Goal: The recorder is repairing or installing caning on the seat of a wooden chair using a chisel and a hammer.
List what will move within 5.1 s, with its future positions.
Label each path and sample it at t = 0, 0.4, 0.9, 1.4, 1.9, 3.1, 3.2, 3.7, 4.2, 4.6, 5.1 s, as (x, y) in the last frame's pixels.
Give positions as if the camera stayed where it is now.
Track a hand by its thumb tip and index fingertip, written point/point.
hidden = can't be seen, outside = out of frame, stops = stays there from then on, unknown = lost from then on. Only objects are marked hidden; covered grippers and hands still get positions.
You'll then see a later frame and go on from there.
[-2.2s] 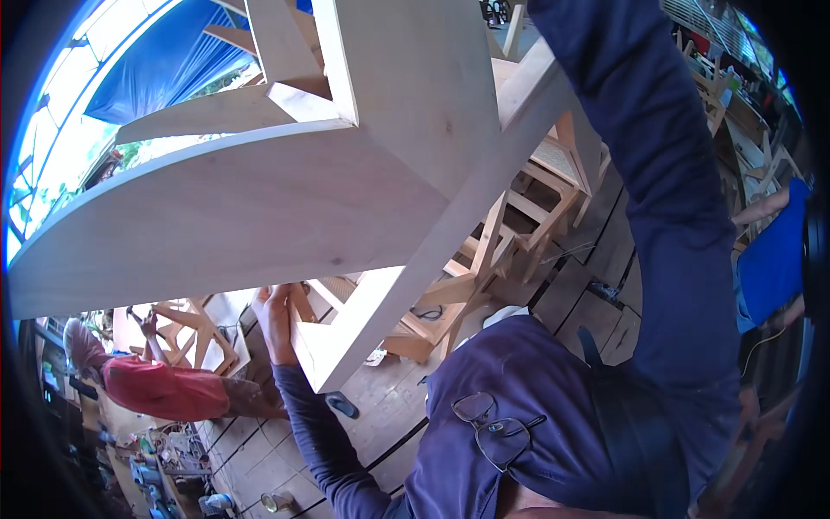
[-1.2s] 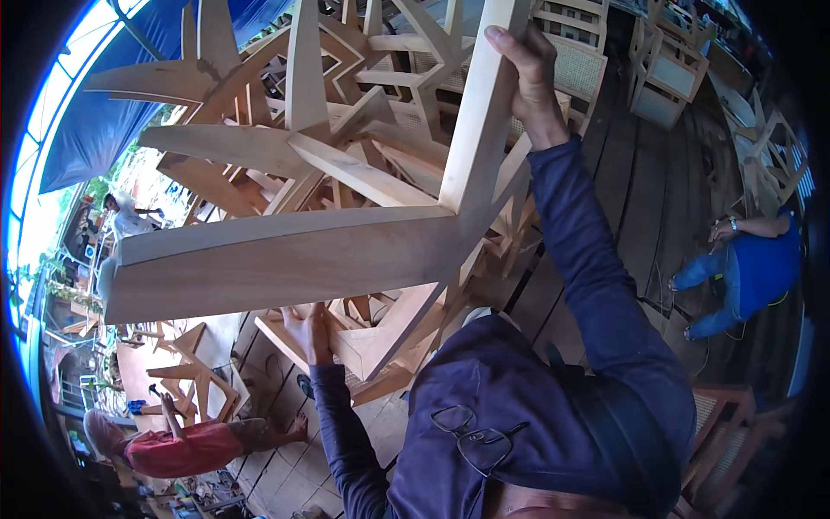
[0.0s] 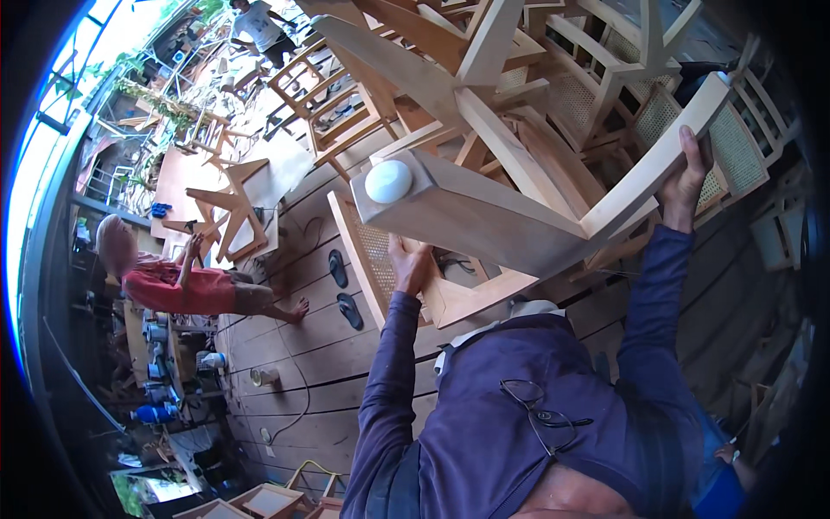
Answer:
pale wooden cane-back chair with white foot pads: (499, 201) (479, 185) (466, 173) (456, 186) (462, 194) stops
left hand: (428, 243)/(404, 220) (415, 246)/(407, 230) (418, 213)/(382, 192) (415, 224)/(384, 208) (409, 225)/(378, 207) (365, 408)/(366, 408) (394, 435)/(396, 435) (364, 453)/(367, 452) (282, 415)/(285, 415) (255, 337)/(256, 339) (235, 237)/(236, 240)
right hand: (687, 127)/(687, 109) (685, 109)/(684, 89) (694, 96)/(689, 71) (663, 105)/(662, 82) (643, 115)/(645, 91) (301, 460)/(290, 443) (292, 462)/(279, 446) (309, 382)/(295, 363) (281, 311)/(276, 288) (270, 232)/(275, 213) (262, 182)/(267, 167)

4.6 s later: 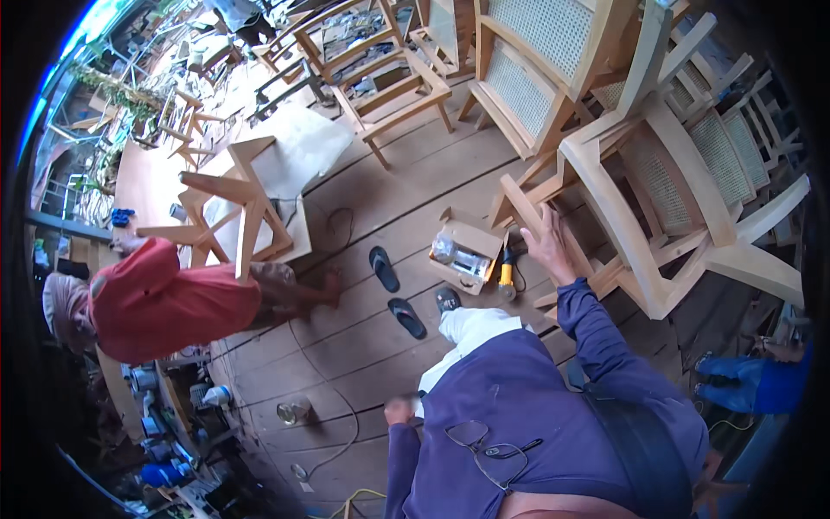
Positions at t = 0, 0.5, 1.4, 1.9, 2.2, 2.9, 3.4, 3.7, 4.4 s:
wooden cane-back chair with grey filler patches: (558, 26) (558, 26) (558, 26) (558, 26) outside outside outside outside outside
left hand: (402, 397)/(405, 399) (330, 239)/(329, 245) outside unknown
right hand: (523, 231)/(543, 201) (481, 142)/(496, 120) outside outside outside outside outside outside unknown

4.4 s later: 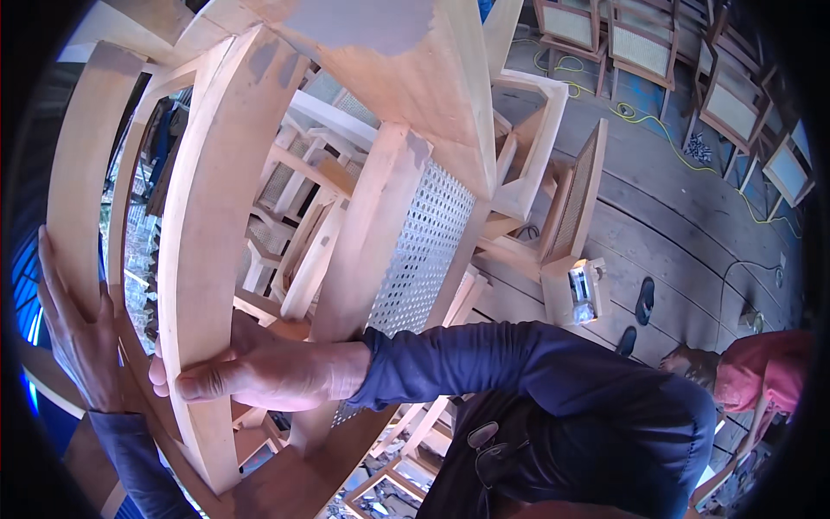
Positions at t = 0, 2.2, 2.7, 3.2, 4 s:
wooden cane-back chair with grey filler patches: (246, 234) (743, 119) (751, 122) hidden hidden

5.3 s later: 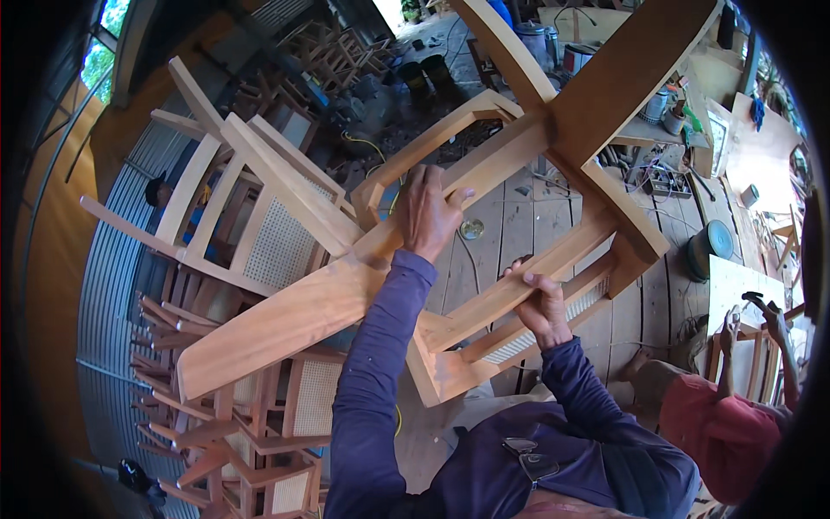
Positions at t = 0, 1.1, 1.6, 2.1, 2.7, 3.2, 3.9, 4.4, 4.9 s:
wooden cane-back chair with grey filler patches: (486, 240) (395, 62) (368, 49) (360, 43) (360, 27) (369, 18) (365, 25) (364, 28) (378, 20)
left hand: (472, 192)/(446, 178) (388, 42)/(379, 39) (363, 34)/(354, 35) (351, 32)/(343, 32) (354, 19)/(348, 21) (359, 20)/(358, 23) (335, 56)/(335, 57) (362, 56)/(370, 60) (371, 43)/(376, 44)
right hand: (529, 280)/(527, 264) (415, 66)/(416, 65) (389, 50)/(391, 50) (377, 42)/(377, 42) (372, 19)/(373, 19) (367, 15)/(370, 15) (364, 24)/(367, 24) (362, 28)/(365, 29) (365, 16)/(367, 16)

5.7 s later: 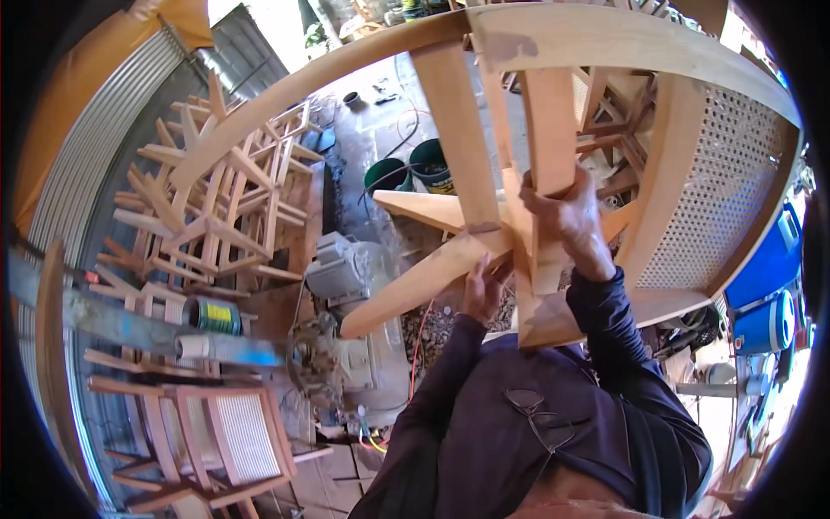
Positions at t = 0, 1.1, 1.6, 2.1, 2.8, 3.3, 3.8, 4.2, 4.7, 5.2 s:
wooden cane-back chair with grey filler patches: (538, 169) outside outside outside outside outside outside outside outside outside
left hand: (484, 254)/(498, 247) (453, 36)/(457, 38) (416, 14)/(419, 16) (391, 6)/(393, 6) outside outside outside outside outside outside
right hand: (524, 191)/(531, 180) outside outside outside outside outside outside outside outside outside

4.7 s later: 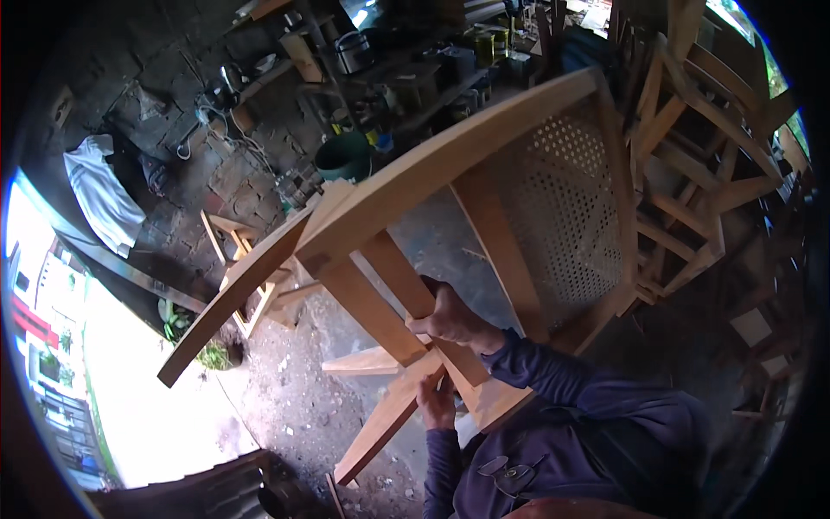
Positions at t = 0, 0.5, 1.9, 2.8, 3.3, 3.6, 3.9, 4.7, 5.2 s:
wooden cane-back chair with grey filler patches: (415, 259) (373, 123) outside outside outside outside outside outside outside
left hand: (421, 386)/(432, 378) (303, 205)/(306, 199) outside outside outside outside unknown
right hand: (409, 328)/(405, 307) (345, 115)/(350, 113) outside outside outside outside outside outside outside

